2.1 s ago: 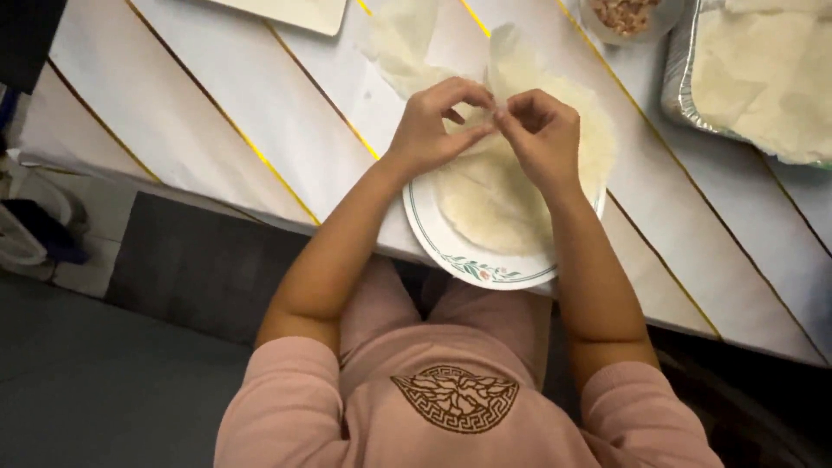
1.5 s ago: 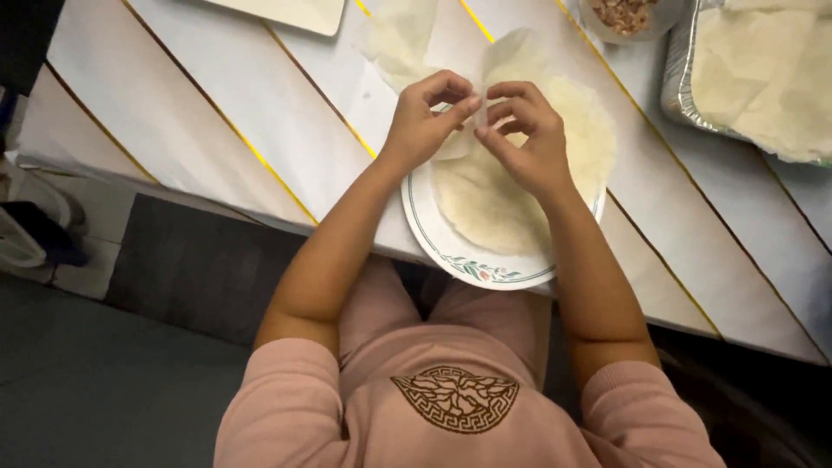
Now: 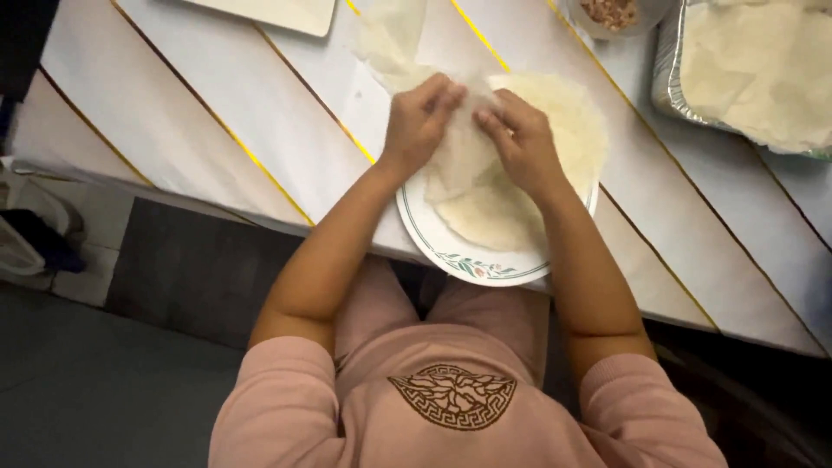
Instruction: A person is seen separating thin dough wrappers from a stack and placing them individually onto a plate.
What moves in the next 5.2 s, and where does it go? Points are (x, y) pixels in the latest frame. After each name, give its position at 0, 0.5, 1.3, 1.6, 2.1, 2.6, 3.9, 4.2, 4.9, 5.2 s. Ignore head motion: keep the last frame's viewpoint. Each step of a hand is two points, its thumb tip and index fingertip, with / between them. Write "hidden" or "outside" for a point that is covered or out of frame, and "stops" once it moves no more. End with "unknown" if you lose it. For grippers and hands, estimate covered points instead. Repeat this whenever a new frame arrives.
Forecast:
thin translucent dough wrapper: (468, 133) (483, 118) (480, 130) (502, 73) (598, 70) outside hidden hidden hidden hidden
thin translucent dough wrapper: (458, 146) (470, 132) (465, 145) (466, 101) (417, 63) (438, 124) (771, 93) stops
thin stack of round dough wrappers: (553, 130) (553, 130) (553, 130) (553, 130) (553, 130) (553, 130) (553, 130) (553, 130) (540, 111) (525, 67)
left hand: (458, 93)/(444, 112) (454, 81)/(456, 105) (466, 85)/(436, 105) (408, 48)/(399, 78) (321, 44)/(322, 32) (434, 81)/(425, 69) (433, 57)/(450, 55) (415, 38)/(430, 42) (433, 55)/(446, 52) (416, 36)/(469, 43)
right hand: (482, 112)/(480, 122) (509, 87)/(509, 110) (505, 94)/(498, 116) (580, 61)/(557, 82) (699, 55)/(683, 47) (821, 96)/outside unknown

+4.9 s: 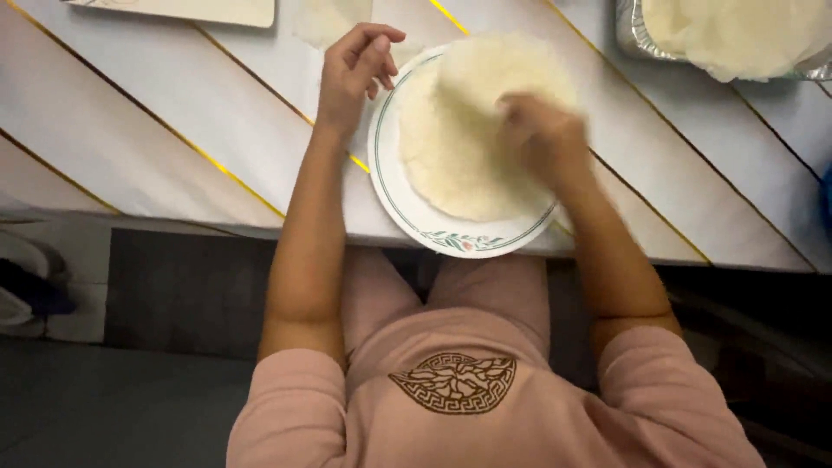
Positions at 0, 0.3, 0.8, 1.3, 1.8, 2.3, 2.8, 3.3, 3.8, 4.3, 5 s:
thin stack of round dough wrappers: (507, 85) (484, 42) (490, 46) (487, 80) (513, 61) (510, 65) (521, 74) (512, 80) (509, 80) (510, 80) (488, 66)
left hand: (386, 42)/(400, 36) (364, 24)/(422, 22) (436, 103)/(454, 56) (382, 25)/(424, 24) (435, 104)/(458, 84) (448, 106)/(456, 88) (457, 99)/(468, 86) (455, 96)/(454, 77) (452, 93)/(451, 96) (452, 103)/(448, 100) (428, 63)/(434, 59)
right hand: (519, 117)/(510, 107) outside (446, 121)/(454, 56) (557, 30)/(563, 7) (578, 13)/outside (568, 22)/outside (468, 94)/(478, 52) (460, 99)/(465, 83) (454, 99)/(460, 86) (452, 100)/(461, 85) (562, 32)/(566, 19)

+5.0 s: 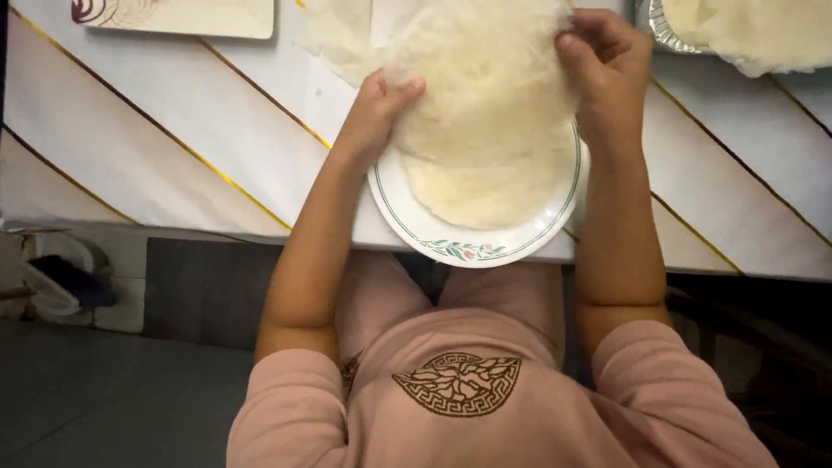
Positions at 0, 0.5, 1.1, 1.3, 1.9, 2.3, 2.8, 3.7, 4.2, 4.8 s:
thin stack of round dough wrappers: (481, 78) (468, 84) (491, 43) (526, 33) (487, 56) (488, 59) (482, 63) (479, 77) (476, 86) (462, 108)
left hand: (421, 77)/(429, 70) (412, 71)/(421, 59) (418, 71)/(383, 14) (421, 76)/(414, 32) (445, 97)/(450, 61) (451, 101)/(447, 94) (458, 102)/(445, 100) (449, 93)/(432, 100) (447, 89)/(428, 117) (441, 97)/(421, 103)
right hand: (563, 37)/(567, 23) (544, 62)/(535, 53) (562, 38)/(554, 35) (518, 75)/(509, 50) (455, 105)/(456, 87) (449, 100)/(458, 100) (454, 104)/(462, 103) (492, 66)/(497, 85) (514, 53)/(513, 67) (458, 106)/(460, 115)

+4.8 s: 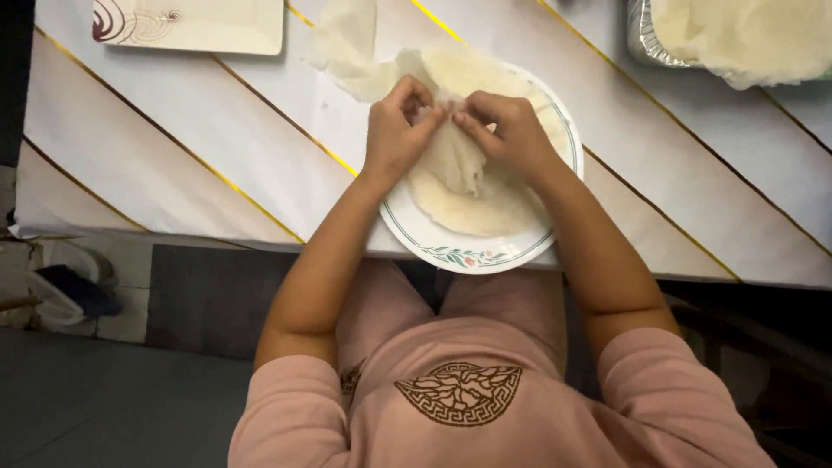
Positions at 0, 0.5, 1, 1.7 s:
thin stack of round dough wrappers: (462, 117) (459, 118) (452, 125) (452, 142)
left hand: (442, 107)/(423, 113) (431, 115)/(422, 105) (416, 83)/(409, 103) (423, 102)/(413, 114)
right hand: (458, 115)/(460, 125) (459, 130)/(470, 135) (485, 93)/(486, 111) (486, 97)/(503, 127)

